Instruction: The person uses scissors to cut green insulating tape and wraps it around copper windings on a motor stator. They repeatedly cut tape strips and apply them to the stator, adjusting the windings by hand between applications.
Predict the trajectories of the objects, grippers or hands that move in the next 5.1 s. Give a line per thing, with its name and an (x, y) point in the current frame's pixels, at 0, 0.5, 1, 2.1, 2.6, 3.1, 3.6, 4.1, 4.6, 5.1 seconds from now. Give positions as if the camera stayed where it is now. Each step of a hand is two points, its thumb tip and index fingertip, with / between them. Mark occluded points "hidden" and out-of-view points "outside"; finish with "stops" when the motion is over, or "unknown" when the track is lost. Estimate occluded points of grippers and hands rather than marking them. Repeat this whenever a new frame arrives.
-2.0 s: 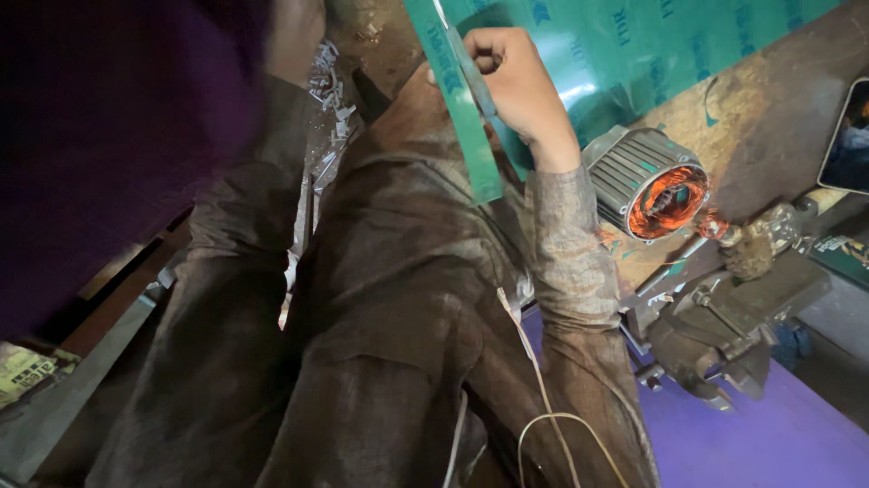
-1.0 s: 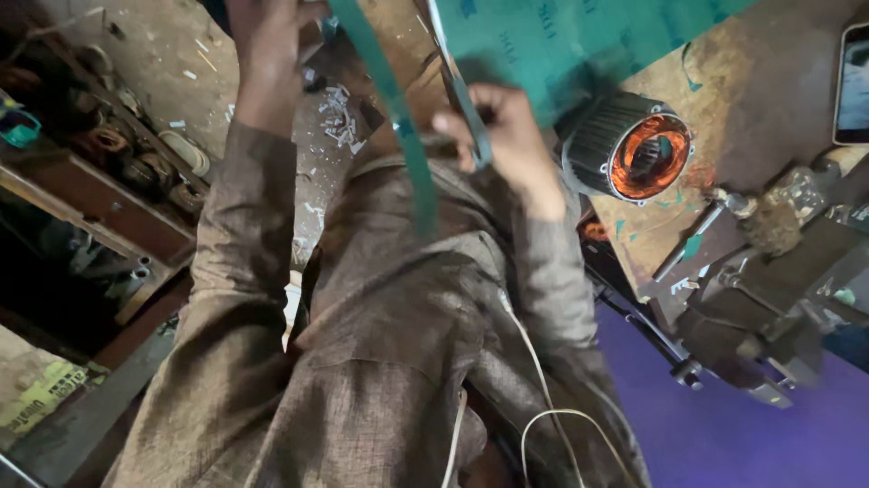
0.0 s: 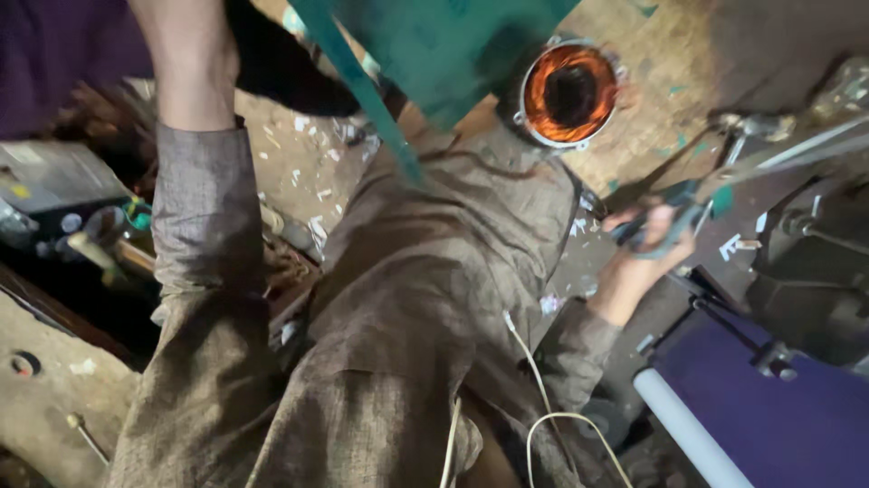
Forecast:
blue-handled scissors: (713, 183) (673, 151) (675, 122) (423, 154) (434, 137) (437, 134) (438, 130) (435, 124) (444, 141) (455, 129)
long green insulation strip: hidden hidden (638, 44) outside outside (495, 2) outside outside outside outside
right hand: (667, 211)/(652, 206) (631, 169)/(621, 185) (626, 152)/(620, 173) (418, 213)/(417, 211) (422, 188)/(431, 186) (424, 189)/(437, 189) (423, 189)/(437, 188) (421, 188)/(436, 190) (427, 191)/(448, 202) (427, 194)/(435, 195)

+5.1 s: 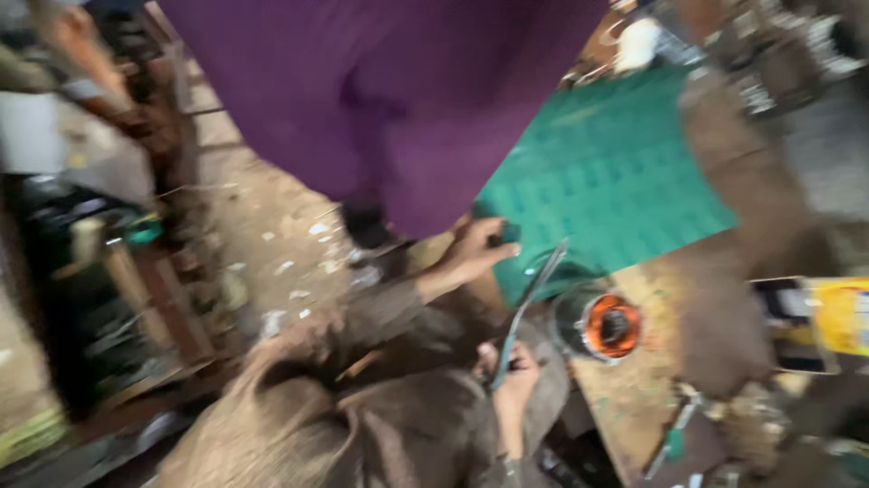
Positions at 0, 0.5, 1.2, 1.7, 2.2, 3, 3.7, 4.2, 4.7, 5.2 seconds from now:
blue-handled scissors: (523, 309) (604, 332) (547, 311) (530, 318) (532, 330) (545, 363) (639, 335) (634, 327) (591, 319) (537, 329)
small rounded green insulation piece: (505, 236) (544, 285) (536, 241) (541, 259) (548, 263) (551, 280) (535, 311) (543, 321) (529, 289) (536, 277)
left hand: (515, 248)/(514, 232) (544, 297)/(542, 291) (549, 255)/(550, 261) (552, 273)/(552, 273) (556, 279)/(556, 281) (553, 300)/(546, 304) (520, 306)/(520, 293) (524, 316)/(521, 307) (544, 299)/(543, 297) (551, 288)/(544, 295)
right hand: (480, 345)/(486, 349) (539, 338)/(546, 331) (500, 349)/(501, 334) (479, 360)/(483, 357) (493, 366)/(496, 369) (520, 404)/(526, 408) (551, 322)/(571, 328) (548, 323)/(565, 327) (537, 340)/(537, 342) (497, 375)/(502, 375)

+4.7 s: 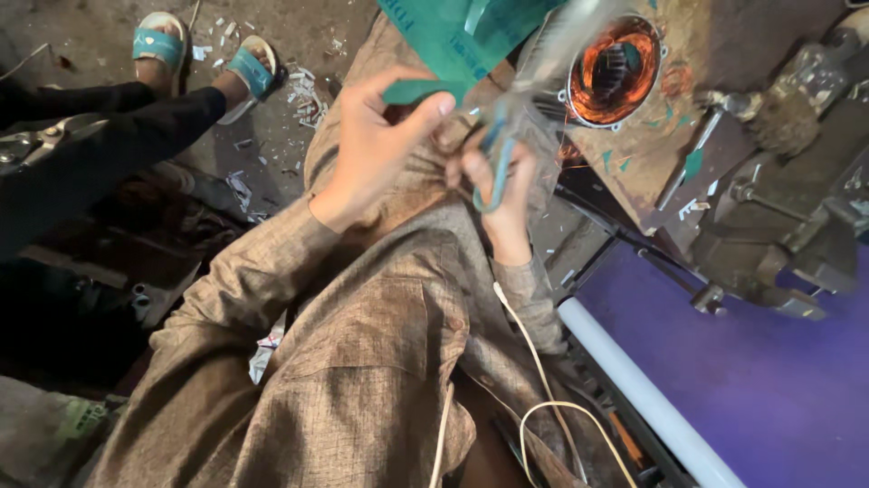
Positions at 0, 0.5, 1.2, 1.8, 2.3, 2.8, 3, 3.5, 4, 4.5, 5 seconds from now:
blue-handled scissors: (523, 98) (461, 134) (464, 139) (476, 164) (474, 177) (567, 216) (688, 207) (664, 141) (697, 141) stops
motor stator with copper windings: (604, 70) (604, 70) (604, 70) (604, 70) (604, 70) (604, 70) (604, 70) (604, 70) (604, 70) (604, 70) (566, 86)
small rounded green insulation piece: (421, 92) (420, 72) (409, 75) (411, 95) (412, 109) (426, 78) (437, 76) (518, 161) (562, 249) (622, 173) (614, 140)
left hand: (447, 99)/(447, 94) (448, 80)/(443, 95) (435, 91)/(433, 100) (431, 117)/(425, 125) (431, 135)/(432, 133) (428, 84)/(432, 88) (448, 85)/(441, 83) (488, 157)/(525, 155) (556, 249)/(590, 241) (469, 10)/outside (504, 96)/(505, 20)
right hand: (461, 158)/(466, 153) (436, 209)/(444, 203) (455, 207)/(466, 209) (478, 219)/(495, 223) (474, 233)/(498, 236) (500, 266)/(491, 218) (593, 224)/(605, 192) (615, 182)/(645, 175) (571, 254)/(582, 240) (634, 179)/(631, 177) (633, 147)/(627, 152)

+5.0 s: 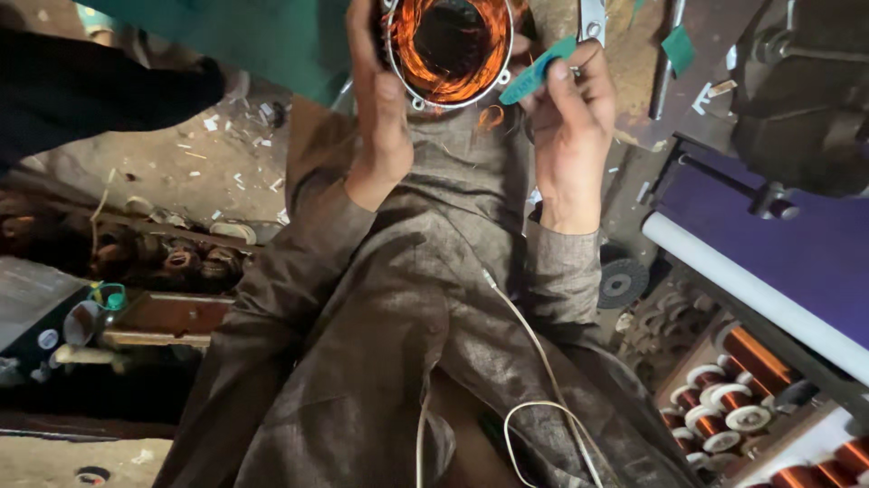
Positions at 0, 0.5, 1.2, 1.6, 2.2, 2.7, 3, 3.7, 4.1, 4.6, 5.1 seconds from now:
motor stator with copper windings: (445, 43) (435, 45) (458, 47) (453, 51) (462, 49) (462, 49) (462, 49) (485, 38) (468, 34) (454, 37) (464, 52)
small rounded green insulation piece: (538, 70) (566, 57) (539, 178) (531, 194) (574, 238) (621, 147) (498, 215) (639, 123) (655, 90) (555, 109) (540, 42)
left hand: (383, 88)/outside (424, 142)/(349, 51) (440, 78)/(424, 67) (433, 65)/(423, 58) (489, 192)/(504, 155) (501, 189)/(503, 174) (488, 140)/(510, 111) (491, 75)/(496, 61) (474, 66)/(472, 30) (441, 23)/outside (434, 21)/(461, 5)
right hand: (562, 68)/(559, 76) (581, 66)/(585, 60) (480, 151)/(508, 124) (494, 151)/(497, 146) (513, 202)/(527, 196) (577, 126)/(559, 119) (463, 189)/(474, 178) (584, 80)/(587, 78) (670, 95)/(619, 65) (575, 103)/(585, 89) (546, 41)/(567, 34)

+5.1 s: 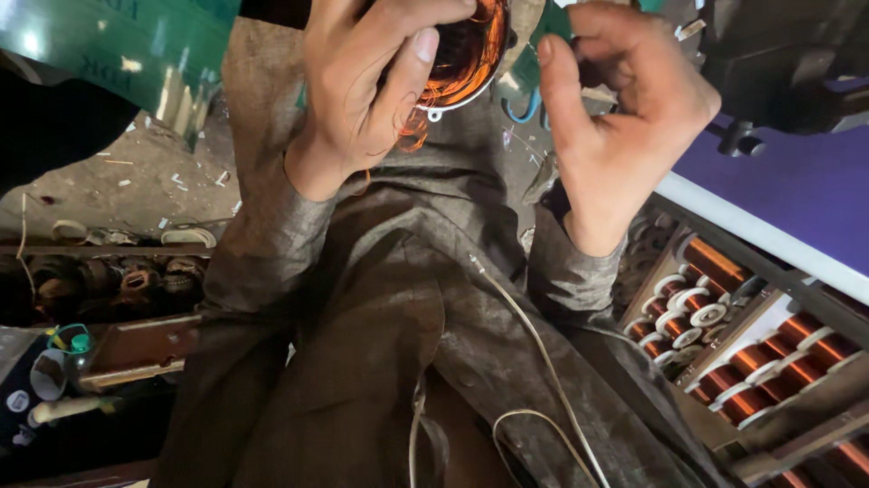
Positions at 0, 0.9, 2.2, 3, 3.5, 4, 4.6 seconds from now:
motor stator with copper windings: (455, 52) (447, 57) (443, 27) (451, 18) (501, 7) outside outside
small rounded green insulation piece: (546, 38) (508, 43) hidden hidden hidden hidden hidden
left hand: (423, 30)/(454, 8) (410, 32)/(445, 7) (408, 4)/outside (418, 138)/outside (553, 4)/outside outside outside
right hand: (552, 35)/(577, 27) (523, 26)/(550, 14) (496, 15)/(505, 17) (548, 34)/outside (548, 28)/outside (549, 16)/outside (526, 15)/outside

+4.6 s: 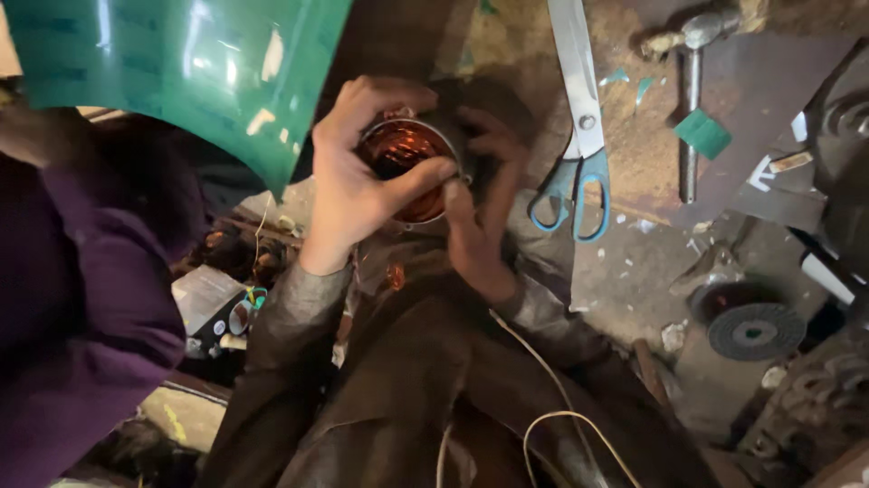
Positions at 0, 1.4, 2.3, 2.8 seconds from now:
motor stator with copper windings: (410, 165) (437, 190) (408, 164) (408, 178)
left hand: (445, 167)/(421, 108) (475, 193)/(448, 140) (332, 224)/(326, 156) (312, 233)/(349, 130)
right hand: (453, 186)/(477, 148) (497, 188)/(498, 163) (501, 181)/(520, 153) (445, 205)/(473, 172)

